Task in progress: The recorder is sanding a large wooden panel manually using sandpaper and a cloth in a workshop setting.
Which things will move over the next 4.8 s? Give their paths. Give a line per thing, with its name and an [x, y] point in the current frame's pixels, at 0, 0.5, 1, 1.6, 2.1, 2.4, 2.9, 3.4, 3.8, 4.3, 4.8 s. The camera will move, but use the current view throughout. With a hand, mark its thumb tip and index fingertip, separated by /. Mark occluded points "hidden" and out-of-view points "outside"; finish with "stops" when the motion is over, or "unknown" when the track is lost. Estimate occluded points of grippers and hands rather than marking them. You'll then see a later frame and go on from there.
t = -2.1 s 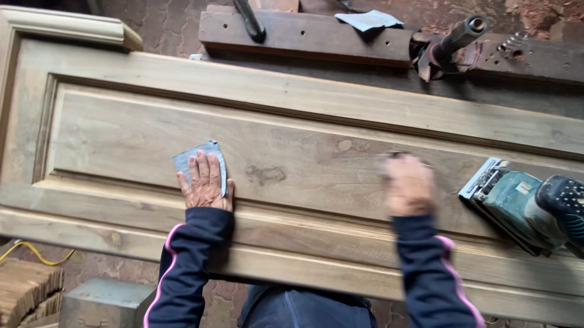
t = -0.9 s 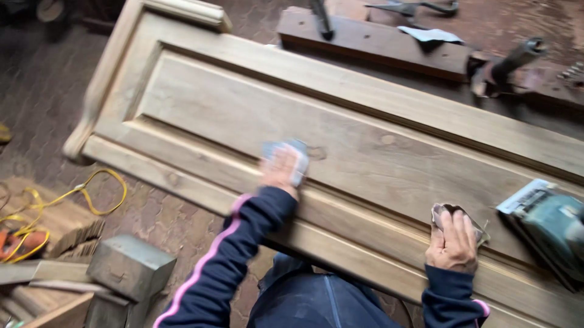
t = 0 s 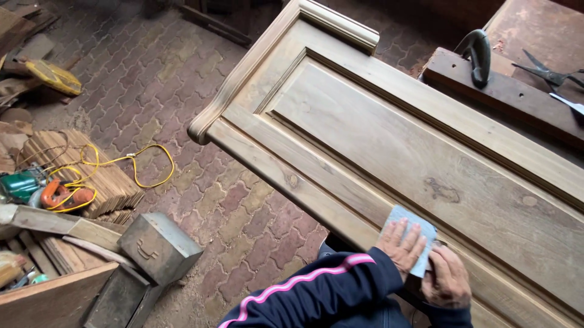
light blue folded sanding cloth: [409, 238] [359, 228] [256, 170] [260, 172] [236, 169] [169, 122] [185, 116] [175, 111] [179, 109] [156, 120] [241, 121]
block wrapped in brown sandpaper: [438, 255] [409, 250] [377, 225] [431, 244] [295, 163] [240, 131] [232, 130] [249, 131] [232, 122] [270, 112] [275, 112]
left hand: [413, 258]/[423, 235] [360, 250]/[370, 225] [285, 184]/[263, 162] [289, 183]/[264, 161] [251, 180]/[240, 154] [189, 136]/[172, 110] [191, 125]/[178, 103] [178, 116]/[176, 105] [182, 116]/[175, 101] [154, 125]/[159, 118] [169, 118]/[153, 105]
right hand: [428, 265]/[430, 250] [431, 264]/[416, 244] [377, 240]/[370, 212] [431, 249]/[417, 231] [286, 169]/[275, 149] [230, 136]/[222, 116] [224, 127]/[211, 112] [231, 136]/[222, 124] [213, 116]/[217, 112] [243, 119]/[242, 89] [254, 127]/[251, 114]

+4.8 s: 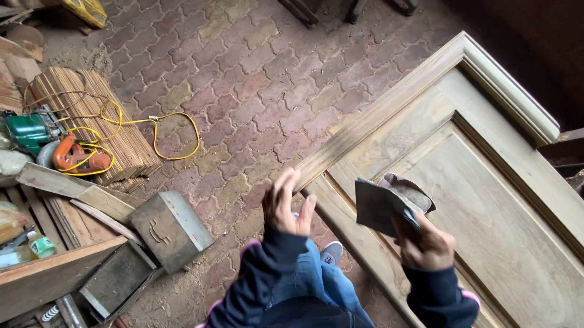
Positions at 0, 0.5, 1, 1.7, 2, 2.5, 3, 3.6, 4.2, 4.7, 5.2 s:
light blue folded sanding cloth: [383, 209] [365, 186] [347, 185] [343, 176] [392, 205] [389, 208] [389, 203] [387, 203] [308, 157] [316, 179] [300, 179]
block wrapped in brown sandpaper: [409, 195] [409, 195] [409, 195] [409, 195] [409, 195] [409, 195] [409, 195] [409, 195] [403, 184] [373, 152] [400, 124]
left hand: [313, 195]/[295, 172] [337, 173]/[354, 150] [328, 167]/[338, 165] [333, 152]/[335, 146] [334, 162]/[336, 163] [327, 165]/[329, 160] [329, 165]/[326, 163] [331, 158]/[328, 147] [302, 166]/[305, 158] [312, 187]/[323, 168] [305, 182]/[309, 175]
right hand: [403, 229]/[402, 209] [368, 206]/[372, 192] [351, 194]/[357, 179] [350, 177]/[351, 168] [377, 215]/[384, 207] [375, 221]/[378, 219] [376, 217]/[378, 214] [374, 218]/[375, 214] [389, 198]/[414, 181] [363, 166]/[372, 142] [420, 105]/[419, 94]

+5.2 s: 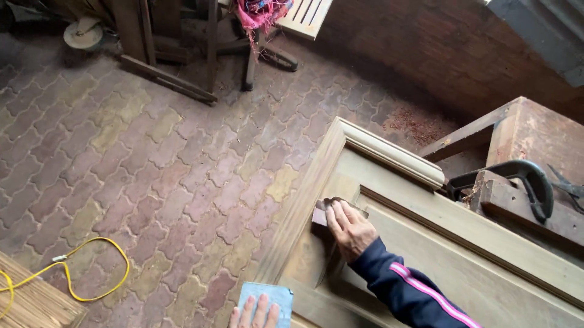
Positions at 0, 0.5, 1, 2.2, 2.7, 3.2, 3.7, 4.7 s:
light blue folded sanding cloth: [265, 308] [263, 313] [259, 317] outside [275, 314] [253, 303] [257, 316] [274, 315]
block wrapped in brown sandpaper: [336, 212] [369, 167] [454, 211] [394, 212] [322, 263] [313, 288] outside outside
left hand: [270, 306]/[271, 301] [271, 317]/[271, 311] [270, 314]/[269, 310] outside/[287, 321] [278, 323]/[277, 298] [255, 317]/[249, 288] outside/[259, 301] outside/[282, 300]
right hand: [345, 196]/[340, 187] [363, 172]/[362, 163] [423, 206]/[415, 199] [397, 222]/[397, 206] [328, 261]/[320, 246] [312, 305]/[306, 282] outside outside

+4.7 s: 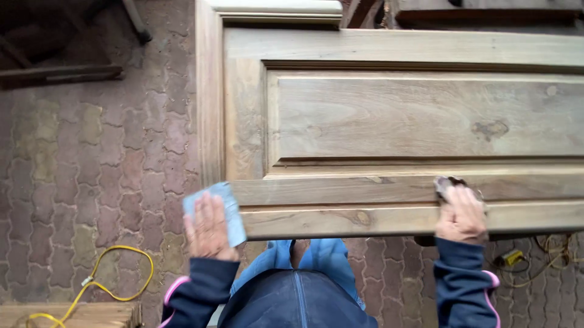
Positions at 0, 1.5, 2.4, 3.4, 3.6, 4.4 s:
light blue folded sanding cloth: [215, 214] [252, 189] [253, 190] [253, 192] [252, 194] [250, 196]
block wrapped in brown sandpaper: [456, 191] [390, 185] [347, 185] [356, 179] [443, 178] [405, 192]
left hand: [230, 234]/[215, 199] [278, 198]/[260, 174] [279, 199]/[262, 175] [279, 201]/[263, 176] [277, 201]/[261, 178] [277, 208]/[261, 183]
right hand: [447, 201]/[444, 187] [395, 201]/[380, 182] [349, 195]/[336, 180] [353, 190]/[345, 174] [430, 187]/[428, 173] [397, 207]/[396, 188]

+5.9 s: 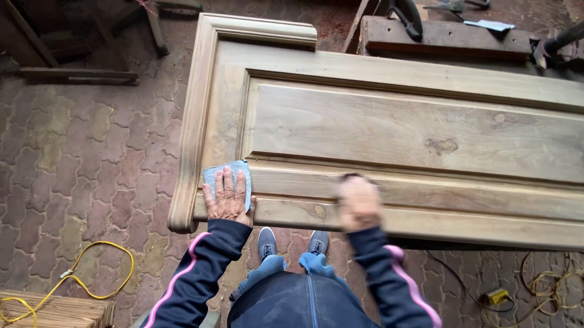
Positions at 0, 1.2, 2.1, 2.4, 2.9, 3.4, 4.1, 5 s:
light blue folded sanding cloth: [227, 185] [224, 184] [292, 181] [275, 180] [236, 182] [234, 185] [236, 184] [239, 183]
block wrapped in brown sandpaper: [355, 188] [351, 189] [433, 195] [434, 197] [393, 190] [350, 183] [408, 184] [379, 204]
left hand: [254, 197]/[239, 172] [251, 196]/[236, 170] [306, 206]/[301, 174] [290, 189]/[279, 167] [263, 198]/[245, 173] stops
right hand: [346, 196]/[342, 186] [348, 200]/[344, 186] [418, 197]/[425, 190] [419, 201]/[425, 189] [385, 198]/[383, 187] [338, 193]/[337, 179] [400, 189]/[394, 184] [376, 215]/[367, 201]

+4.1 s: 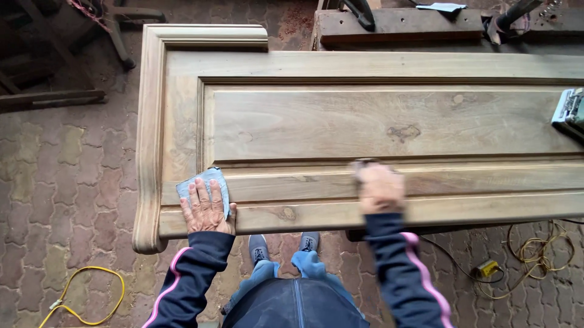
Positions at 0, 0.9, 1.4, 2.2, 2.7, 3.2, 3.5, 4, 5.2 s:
light blue folded sanding cloth: [203, 192] [207, 192] [207, 189] [209, 188] [369, 193] [182, 202] [176, 204] [177, 201] [172, 201]
block wrapped in brown sandpaper: [375, 173] [349, 196] [383, 191] [325, 196] [454, 178] [287, 179] [270, 177] [274, 178] [253, 195]
left hand: [234, 204]/[212, 181] [236, 203]/[215, 180] [237, 201]/[215, 179] [237, 203]/[216, 179] [368, 216]/[374, 186] [213, 207]/[188, 187] [207, 208]/[182, 187] stops
right hand: [368, 179]/[361, 175] [347, 208]/[337, 195] [379, 198]/[368, 191] [324, 209]/[320, 193] [444, 186]/[446, 177] [291, 194]/[279, 178] [274, 191]/[259, 177] [281, 193]/[266, 179] [252, 208]/[244, 193]

